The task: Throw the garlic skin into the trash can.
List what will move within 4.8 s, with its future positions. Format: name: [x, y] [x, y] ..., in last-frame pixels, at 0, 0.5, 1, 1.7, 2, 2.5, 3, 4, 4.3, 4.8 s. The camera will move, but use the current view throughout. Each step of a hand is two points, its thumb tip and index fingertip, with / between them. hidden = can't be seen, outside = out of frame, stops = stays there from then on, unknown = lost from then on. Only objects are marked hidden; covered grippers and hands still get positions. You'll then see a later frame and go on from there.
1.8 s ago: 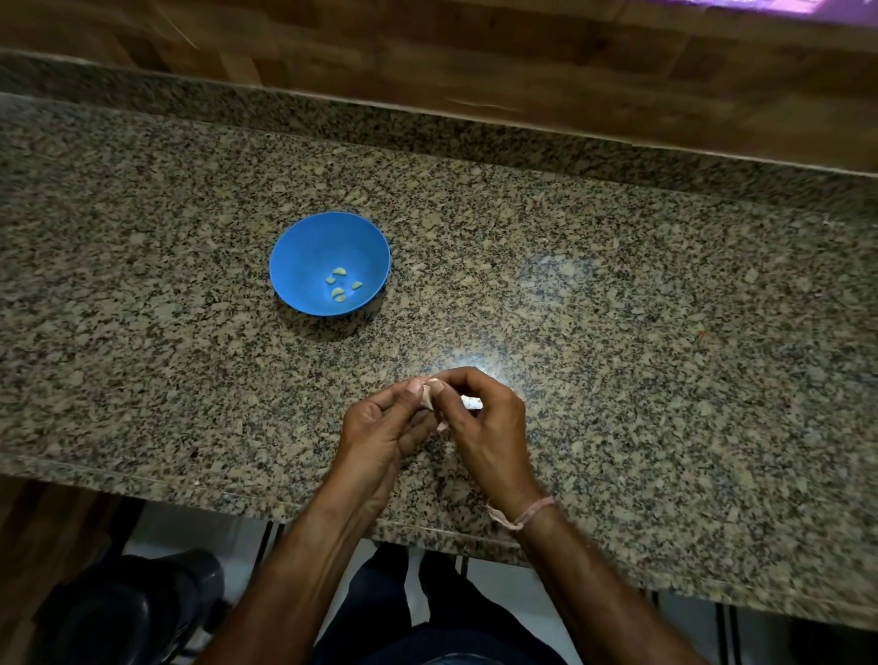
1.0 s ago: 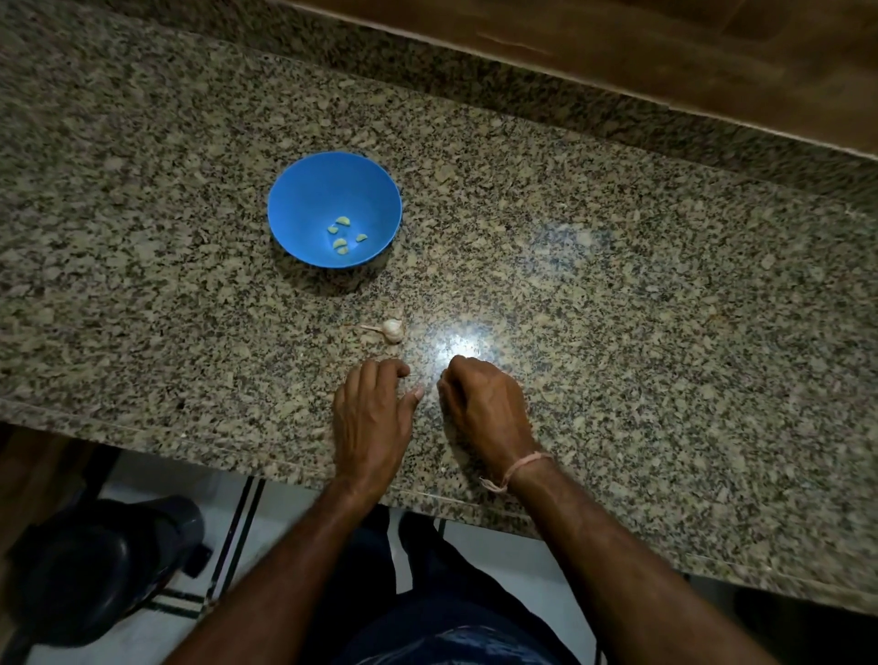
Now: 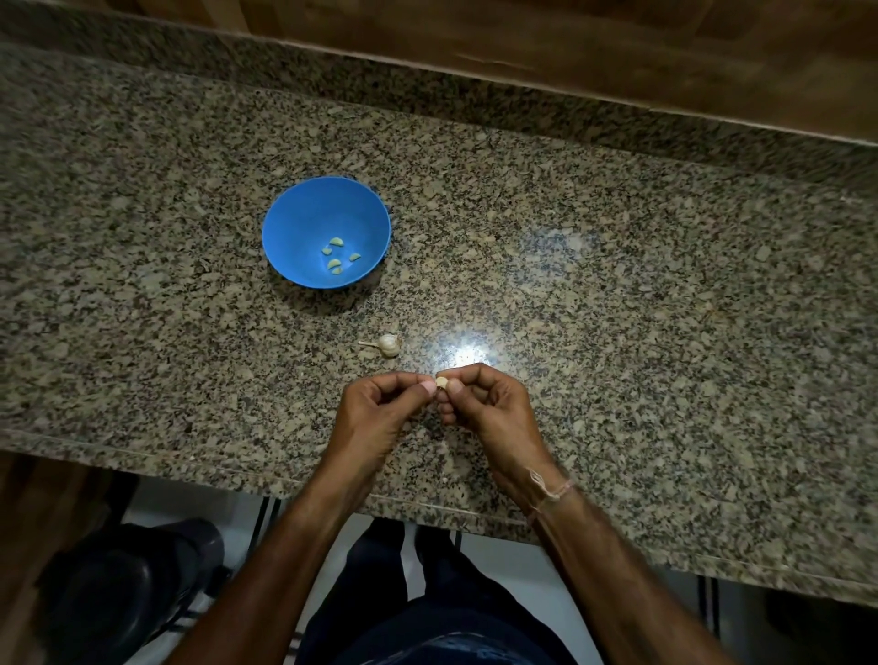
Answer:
garlic clove: [442, 383] [439, 385] [458, 372] [440, 389] [439, 390] [437, 393] [447, 385] [446, 385] [451, 383] [470, 368]
bits of garlic skin: hidden hidden [426, 395] hidden hidden hidden [413, 428] stops
left hand: [432, 386]/[436, 385] [435, 381]/[436, 388] [418, 392]/[421, 398] [434, 382]/[435, 381] [432, 384]/[434, 385] [430, 379]/[431, 394] [425, 374]/[424, 371] [440, 384]/[436, 388] [438, 385]/[436, 390] [441, 397]/[438, 402]
right hand: [449, 388]/[442, 380] [436, 393]/[438, 383] [458, 380]/[449, 373] [442, 392]/[443, 389] [444, 390]/[447, 386] [445, 397]/[444, 386] [452, 393]/[451, 383] [451, 389]/[453, 377] [453, 384]/[453, 378] [467, 376]/[466, 369]

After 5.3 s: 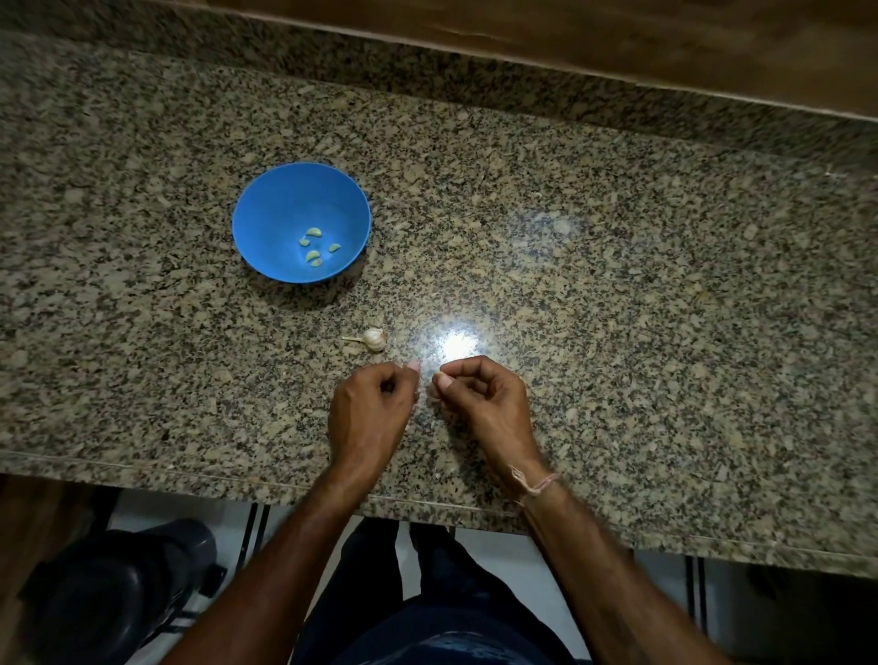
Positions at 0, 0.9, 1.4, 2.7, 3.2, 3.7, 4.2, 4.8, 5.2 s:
garlic clove: [438, 377] [432, 378] [441, 377] [418, 394] [427, 399] [428, 390] stops
left hand: [412, 363]/[412, 394] [424, 381]/[427, 375] [427, 386]/[433, 390] [411, 389]/[409, 393] [395, 375]/[399, 378] [421, 381]/[420, 392] [431, 387]/[431, 399] [433, 384]/[436, 397] [420, 391]/[422, 395]
right hand: [442, 383]/[446, 375] [439, 387]/[437, 376] [443, 384]/[442, 374] [423, 399]/[424, 386] [434, 409]/[429, 394] [435, 388]/[437, 389] [447, 380]/[446, 388] stops

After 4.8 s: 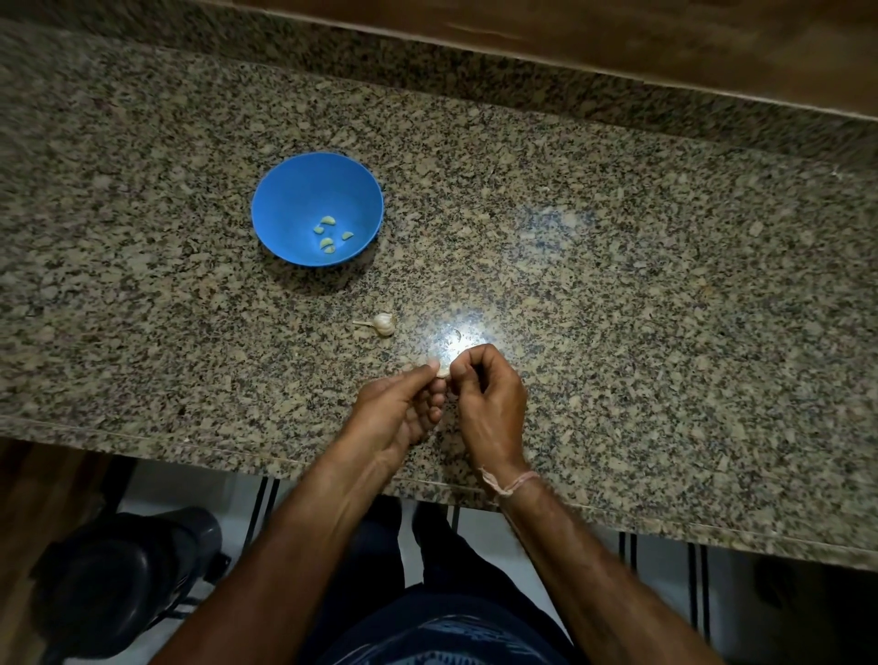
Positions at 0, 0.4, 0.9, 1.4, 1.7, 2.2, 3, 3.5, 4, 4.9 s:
garlic clove: [443, 372] [438, 372] [411, 359] [417, 368] [410, 345] [420, 361] [421, 372] [359, 355] [343, 359] [343, 359]
left hand: [440, 365]/[442, 378] [428, 371]/[430, 376] [404, 358]/[408, 363] [407, 361]/[411, 367] [405, 343]/[407, 351] [411, 359]/[421, 372] [405, 363]/[407, 371] [356, 355]/[355, 344] [411, 411]/[407, 394] [429, 371]/[434, 378]
right hand: [458, 365]/[454, 370] [455, 361]/[450, 369] [442, 378]/[433, 362] [420, 370]/[424, 363] [429, 369]/[425, 364] [430, 363]/[429, 357] [429, 366]/[426, 383] [443, 378]/[437, 368] [475, 410]/[479, 380] [482, 348]/[472, 329]

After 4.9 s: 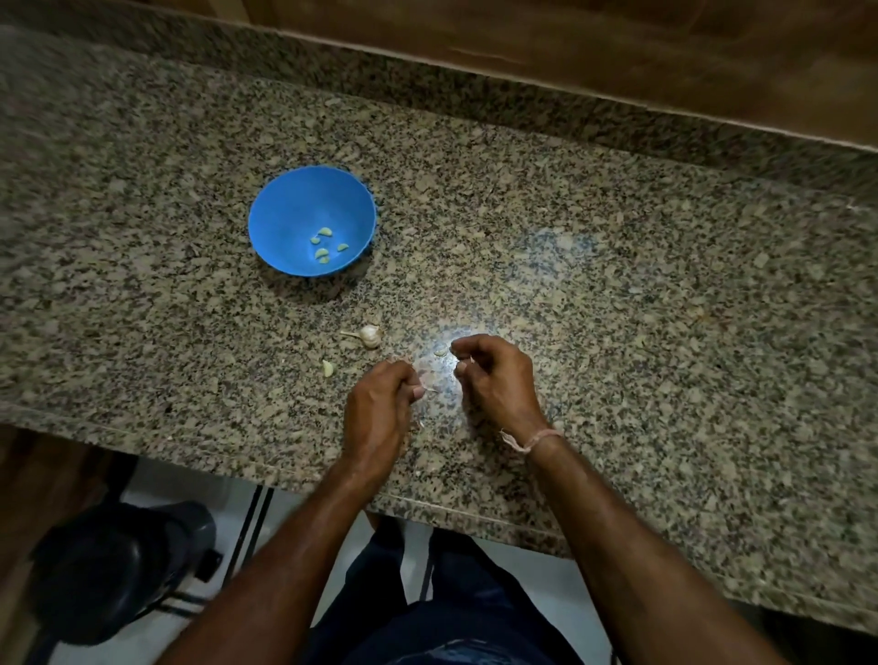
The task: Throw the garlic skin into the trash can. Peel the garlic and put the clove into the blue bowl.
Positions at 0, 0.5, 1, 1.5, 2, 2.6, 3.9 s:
bits of garlic skin: [392, 418] [392, 418] [392, 418] [404, 395] [368, 412] [317, 436] outside
left hand: [411, 385]/[413, 393] [448, 353]/[444, 339] [372, 382]/[373, 380] [358, 401]/[356, 402] [370, 404]/[366, 408] [275, 447]/[276, 453] outside
right hand: [466, 365]/[458, 346] [484, 378]/[479, 364] [447, 372]/[434, 367] [404, 397]/[403, 369] [407, 399]/[408, 397] [333, 438]/[321, 435] outside

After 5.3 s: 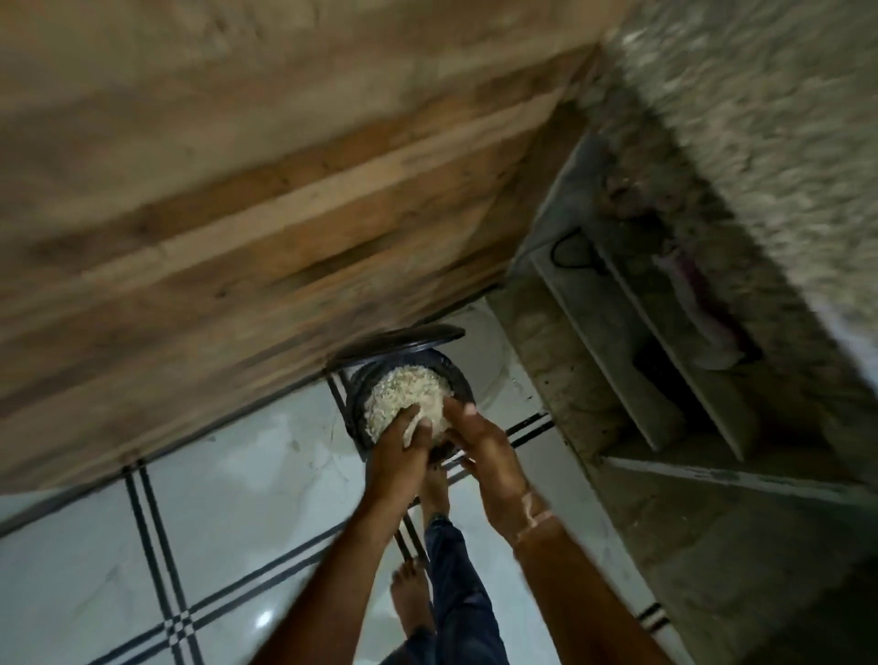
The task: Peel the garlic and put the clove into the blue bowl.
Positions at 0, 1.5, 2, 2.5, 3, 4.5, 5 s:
left hand: [423, 419]/[417, 403] outside outside outside outside outside outside
right hand: [465, 410]/[441, 407] outside outside outside outside outside outside

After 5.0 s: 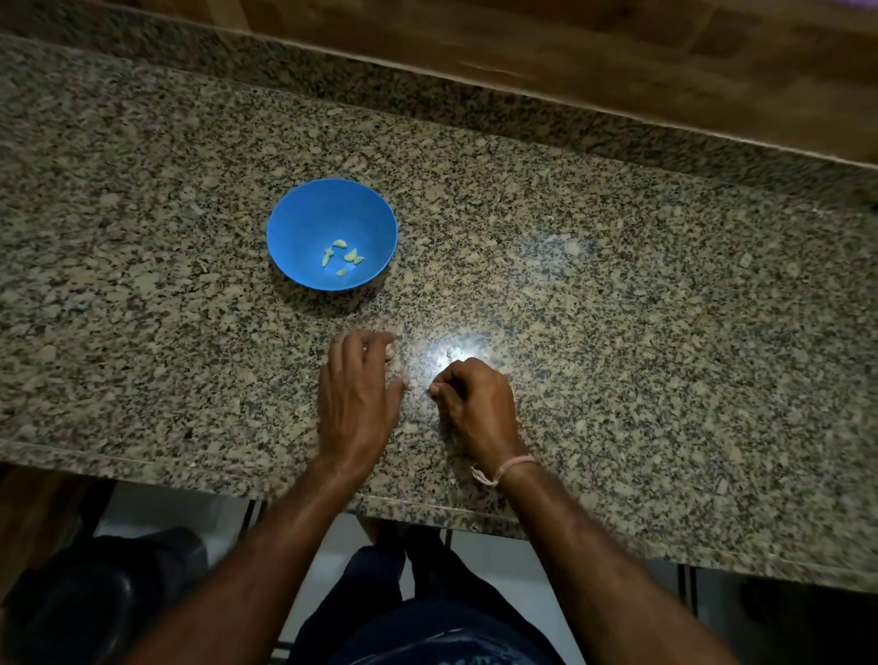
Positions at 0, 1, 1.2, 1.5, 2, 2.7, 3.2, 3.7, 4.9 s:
left hand: [403, 381]/[387, 341] [424, 382]/[427, 381] [427, 385]/[428, 382] [428, 384]/[432, 378] [423, 374]/[429, 381] [435, 380]/[435, 376] [435, 376]/[432, 373] [436, 382]/[441, 392] [440, 376]/[440, 388]
right hand: [433, 384]/[436, 390] [435, 383]/[432, 383] [438, 387]/[435, 382] [443, 384]/[442, 376] [433, 380]/[433, 373] [444, 390]/[436, 387] [449, 380]/[447, 379] [447, 379]/[445, 387] [455, 390]/[458, 388]

